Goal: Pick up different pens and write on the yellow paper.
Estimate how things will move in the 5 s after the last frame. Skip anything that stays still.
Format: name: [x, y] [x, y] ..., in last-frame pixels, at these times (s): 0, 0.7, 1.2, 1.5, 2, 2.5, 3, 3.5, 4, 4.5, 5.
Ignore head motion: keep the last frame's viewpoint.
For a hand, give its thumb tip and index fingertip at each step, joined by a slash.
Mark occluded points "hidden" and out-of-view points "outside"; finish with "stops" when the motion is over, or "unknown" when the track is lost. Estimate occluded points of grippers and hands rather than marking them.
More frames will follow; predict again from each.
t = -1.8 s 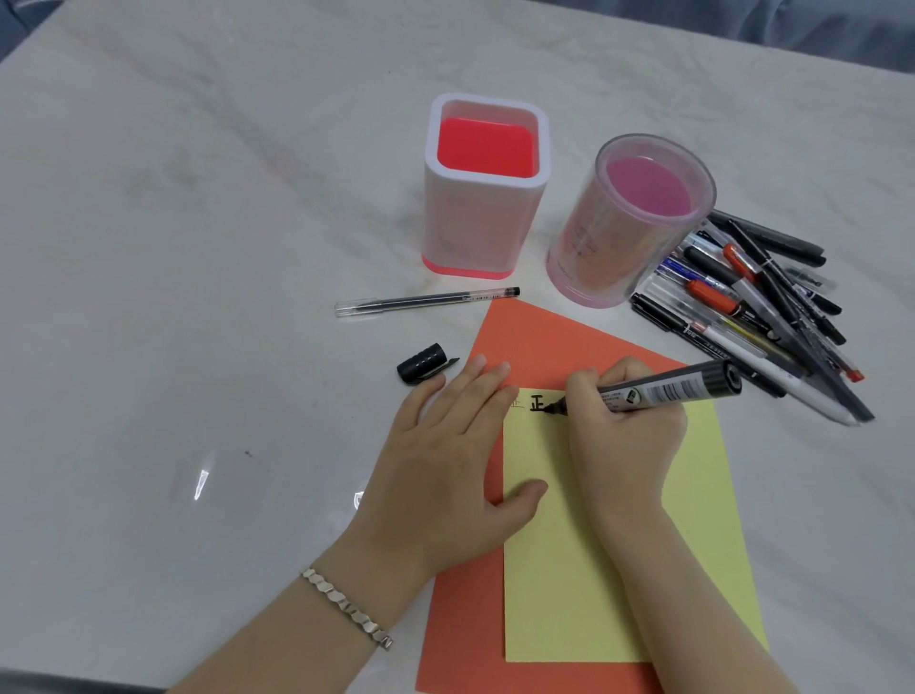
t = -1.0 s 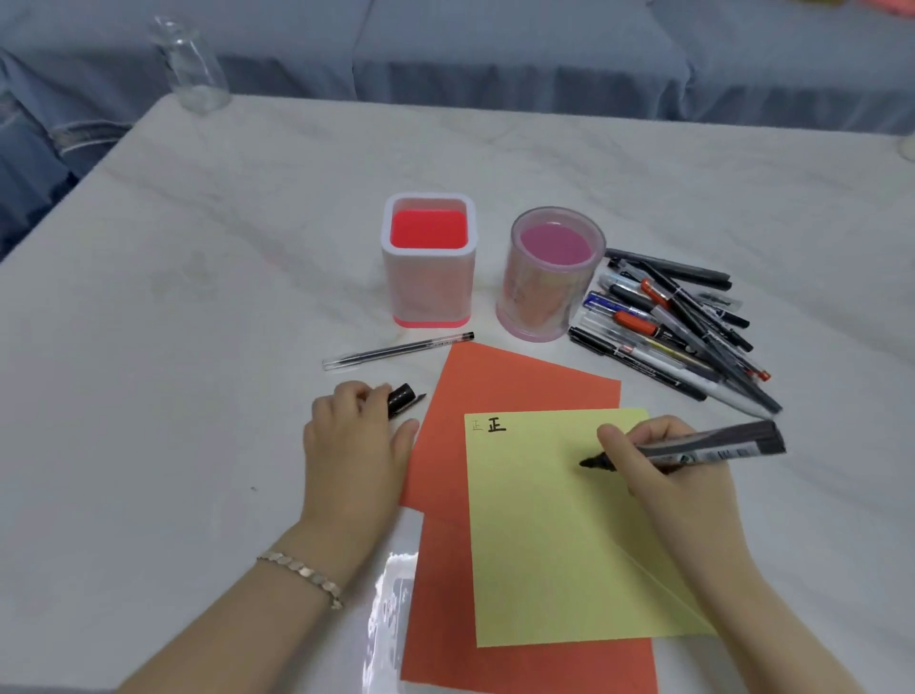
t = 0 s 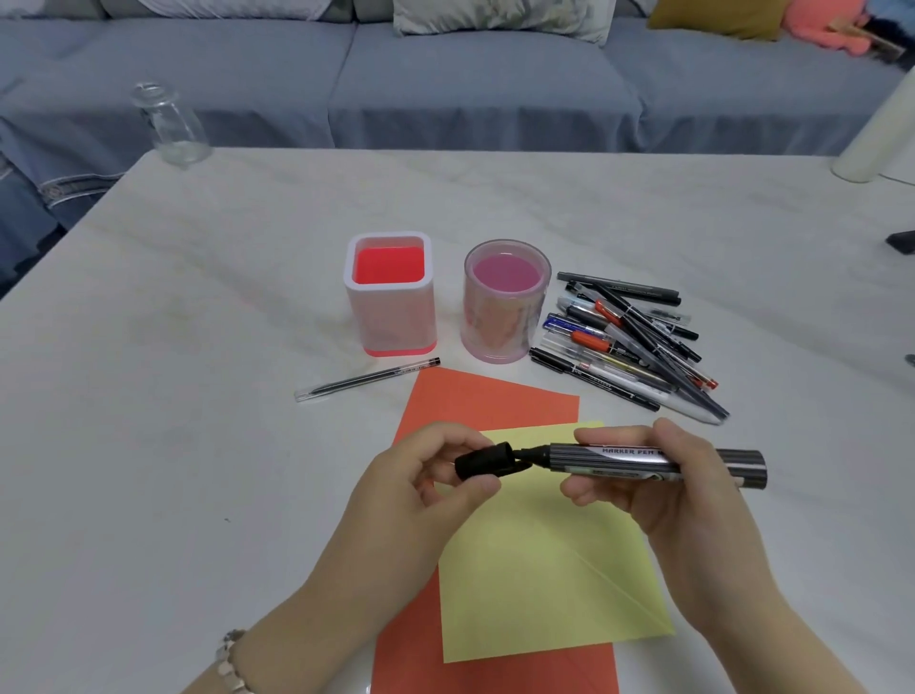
thick black marker: [643, 462] [667, 437] [402, 407] [376, 388] [357, 383] stops
thick black marker cap: [485, 461] [555, 459] [349, 426] [329, 399] [303, 397] stops
slim black felt pen: [595, 379] [595, 379] [571, 367] [584, 353] [545, 391] [562, 447] [633, 462] [598, 419] [559, 417] stops
slim black pen cap: [549, 359] [549, 359] [548, 359] [555, 342] [484, 429] [484, 488] [403, 452] [347, 428] stops
left hand: [495, 482]/[503, 459] [605, 463]/[573, 488] [361, 427]/[372, 416] [331, 423]/[325, 391] [496, 422]/[509, 411] [528, 466]/[530, 484] [372, 433]/[369, 442] [483, 491]/[463, 438] [484, 491]/[463, 434] stops
right hand: [637, 416]/[569, 446] [650, 406]/[653, 449] [576, 366]/[578, 357] [583, 352]/[588, 343] [540, 402]/[575, 331] [507, 405]/[541, 469] [604, 419]/[579, 449] [539, 377]/[524, 412] [514, 396]/[519, 432] [500, 403]/[511, 440] [504, 405]/[520, 442]

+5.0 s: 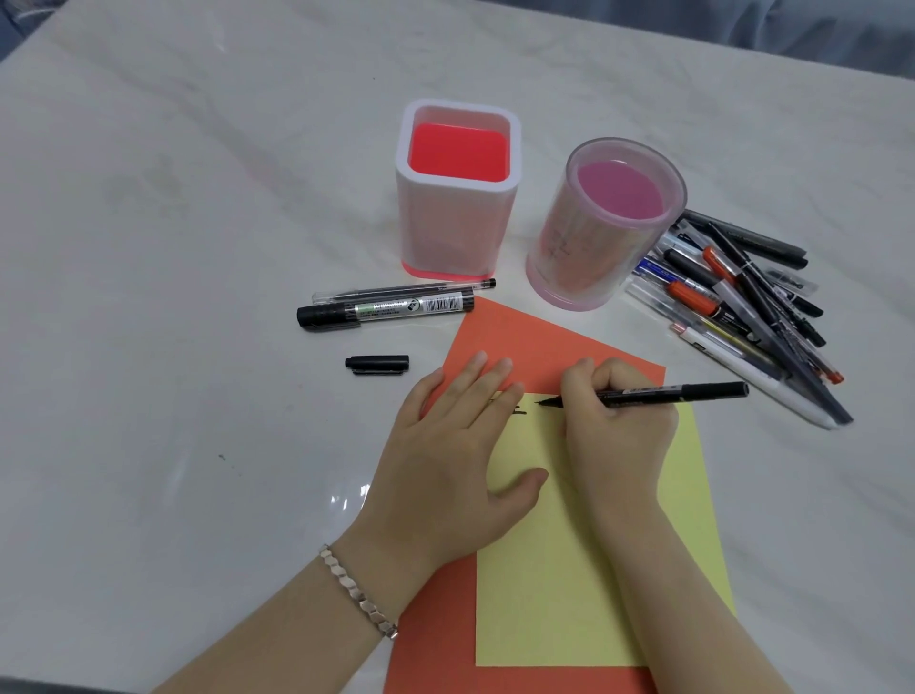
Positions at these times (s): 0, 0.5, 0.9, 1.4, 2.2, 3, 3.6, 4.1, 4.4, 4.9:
slim black felt pen: [643, 395] [645, 397] [641, 396] [649, 398] [787, 465] [893, 570] [787, 513] [611, 371] [436, 361] [425, 362]
slim black pen cap: [377, 363] [377, 363] [377, 363] [377, 363] hidden [558, 498] [667, 528] [543, 386] [391, 367] [362, 369]
white click pen: [753, 375] [753, 375] [753, 375] [753, 375] [753, 375] [753, 375] [753, 375] [753, 375] [706, 345] [900, 383]
left hand: [539, 466]/[518, 385] [539, 467]/[517, 386] [539, 467]/[517, 387] [538, 467]/[515, 385] [390, 393]/[409, 363] [604, 503]/[629, 480] [718, 517]/[702, 539] [574, 383]/[594, 387] [399, 380]/[404, 370] [544, 469]/[522, 404]
right hand: [580, 367]/[595, 417] [583, 373]/[599, 415] [575, 370]/[586, 416] [584, 374]/[604, 418] [686, 411]/[704, 475] outside/[723, 486] [772, 452]/[768, 533] [690, 385]/[692, 351] [712, 352]/[712, 336] outside/[910, 330]

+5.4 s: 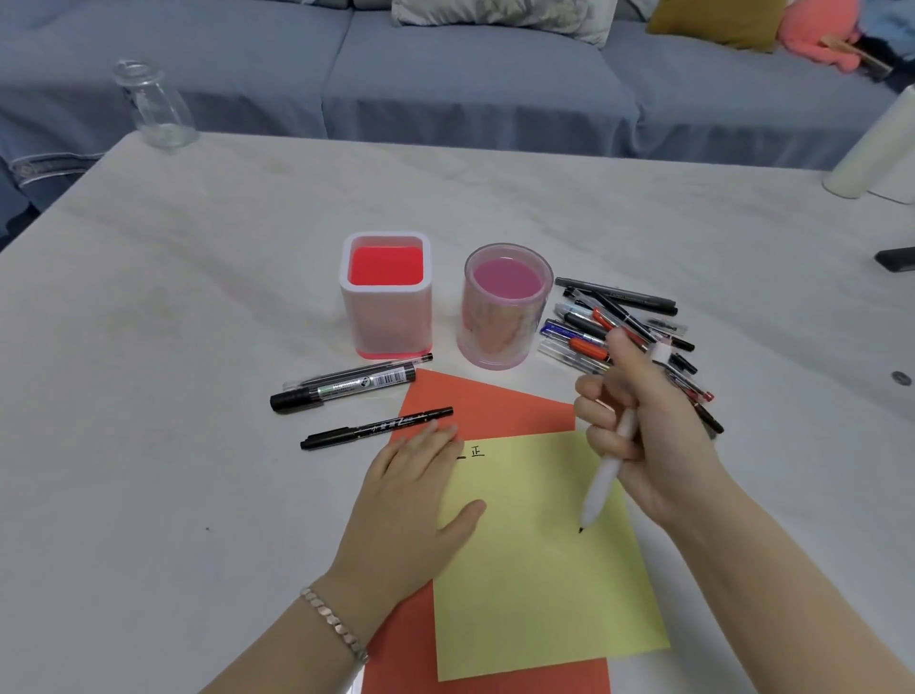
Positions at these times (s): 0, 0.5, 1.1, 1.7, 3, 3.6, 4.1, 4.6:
white click pen: [622, 436] [631, 419] [564, 413] [556, 418] [562, 418] [570, 419] [619, 441] [678, 487]
right hand: [619, 326]/[632, 393] [566, 400]/[593, 426] [517, 403]/[533, 437] [510, 411]/[524, 445] [510, 414]/[524, 448] [518, 422]/[533, 449] [548, 402]/[554, 417] [774, 380]/[695, 466]

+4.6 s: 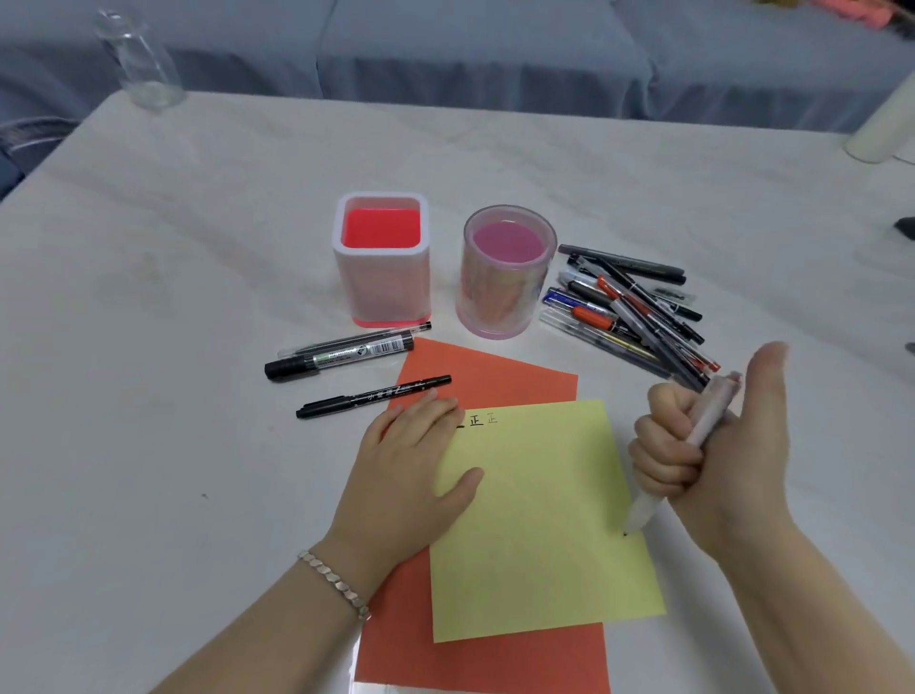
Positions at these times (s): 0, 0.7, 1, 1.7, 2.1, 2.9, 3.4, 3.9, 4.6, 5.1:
white click pen: [683, 452] [583, 431] [547, 435] [394, 360] [369, 369] stops
dark grey gel pen: [608, 346] [608, 346] [608, 346] [596, 341] [622, 429] [652, 449] [571, 519] [615, 399] [580, 411] [580, 410]
clear pen cap: [559, 322] [559, 322] [559, 322] [564, 329] [527, 426] [418, 429] [364, 431] stops
left hand: [480, 467]/[463, 417] [487, 451]/[475, 397] [524, 431]/[528, 409] [395, 376]/[393, 346] [534, 429]/[541, 419] [487, 423]/[499, 413] [458, 454]/[459, 405] [500, 495]/[511, 450] stops
right hand: [792, 339]/[700, 433] [586, 445]/[577, 436] [566, 418]/[570, 425] [599, 347]/[607, 346] [598, 437]/[585, 426] [551, 412]/[566, 437] [516, 533]/[527, 497] [577, 356]/[555, 385] [536, 387]/[548, 425] [537, 390]/[551, 426]

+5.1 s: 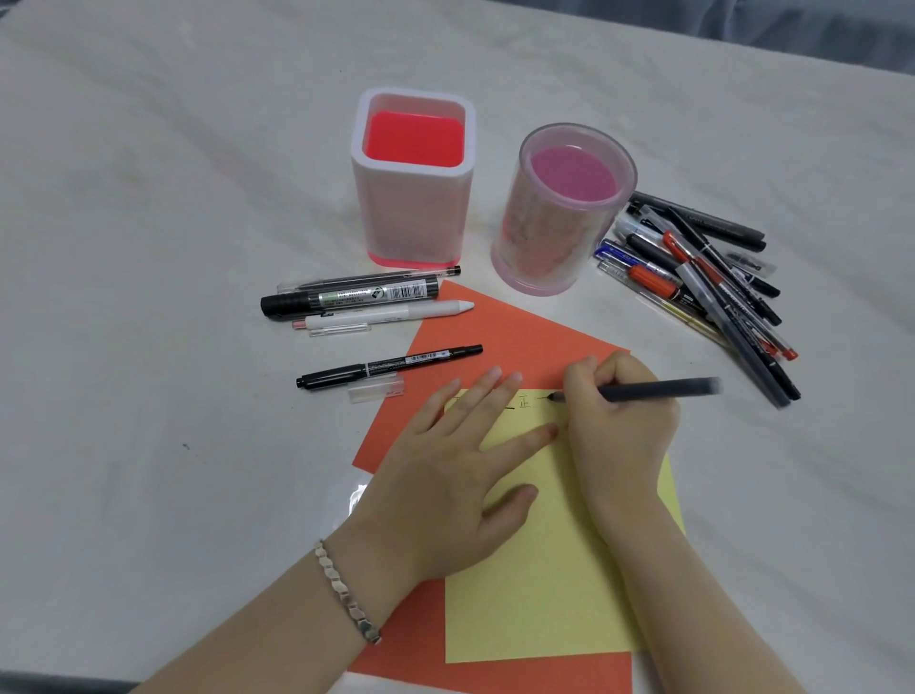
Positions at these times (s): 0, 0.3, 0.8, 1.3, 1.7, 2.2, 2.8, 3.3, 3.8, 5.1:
dark grey gel pen: [633, 392] [633, 390] [636, 392] [633, 391] [631, 393] [669, 395] [742, 415] [800, 434] [849, 454] [448, 331]
clear pen cap: [376, 389] [376, 389] [376, 389] [376, 389] [376, 389] [376, 389] [441, 399] [528, 413] [586, 444] hidden
dark grey gel pen: [733, 338] [733, 338] [733, 338] [733, 338] [733, 338] [733, 338] [733, 338] [733, 338] [733, 338] [718, 319]
left hand: [528, 478]/[546, 422] [529, 478]/[546, 422] [528, 478]/[545, 423] [528, 478]/[545, 423] [527, 477]/[547, 423] [527, 483]/[544, 431] [399, 398]/[397, 389] [541, 417]/[546, 405] [623, 444]/[622, 438] [451, 336]/[446, 304]
right hand: [585, 362]/[597, 408] [582, 365]/[594, 406] [584, 366]/[598, 407] [577, 364]/[593, 408] [578, 366]/[593, 409] [606, 348]/[605, 389] [648, 355]/[665, 420] [769, 337]/[679, 394] [797, 331]/[700, 424] [732, 339]/[724, 343]

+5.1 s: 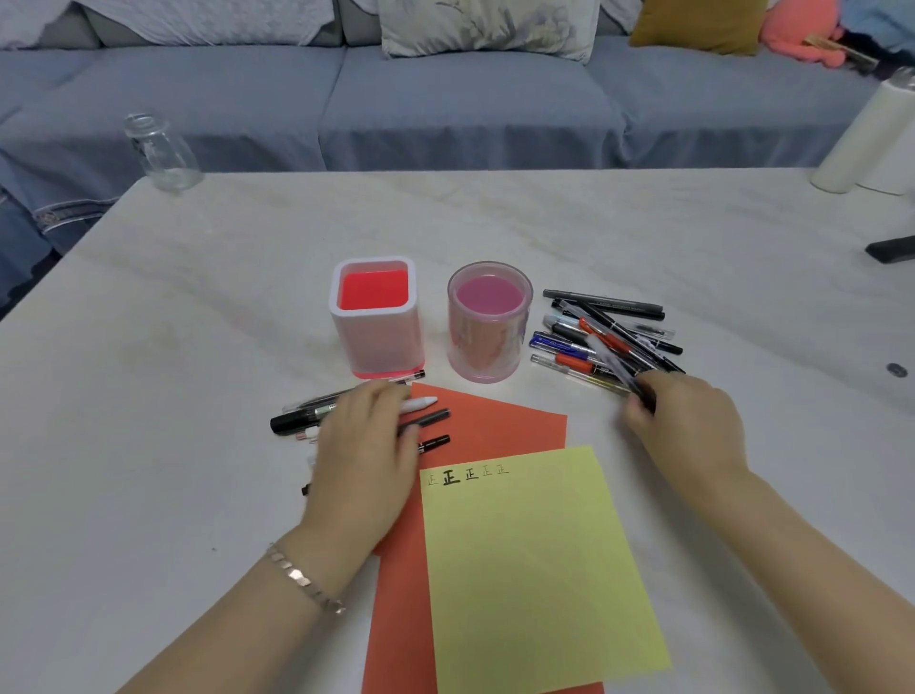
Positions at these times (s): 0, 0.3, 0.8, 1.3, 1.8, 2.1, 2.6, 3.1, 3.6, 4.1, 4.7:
dark grey gel pen: [412, 422] [384, 441] stops
dark grey gel pen: [629, 379] [586, 456] [593, 448] [651, 475] [630, 450] [583, 429] [575, 439] [578, 438] [579, 438] [577, 439] [572, 441]
clear pen cap: [602, 351] hidden hidden hidden [376, 483] stops
left hand: [412, 426]/[410, 402] [540, 451]/[549, 432] [536, 484]/[538, 483] [407, 478]/[413, 460] [521, 520]/[522, 486] [512, 526]/[518, 481] stops
right hand: [640, 394]/[639, 397] [561, 464]/[536, 444] [514, 420]/[560, 468] [593, 431]/[618, 476] [563, 403]/[555, 431] [535, 406]/[546, 451] [531, 424]/[541, 460] [534, 423]/[544, 459] [532, 427]/[545, 462] [532, 426]/[542, 461] [524, 431]/[537, 464]

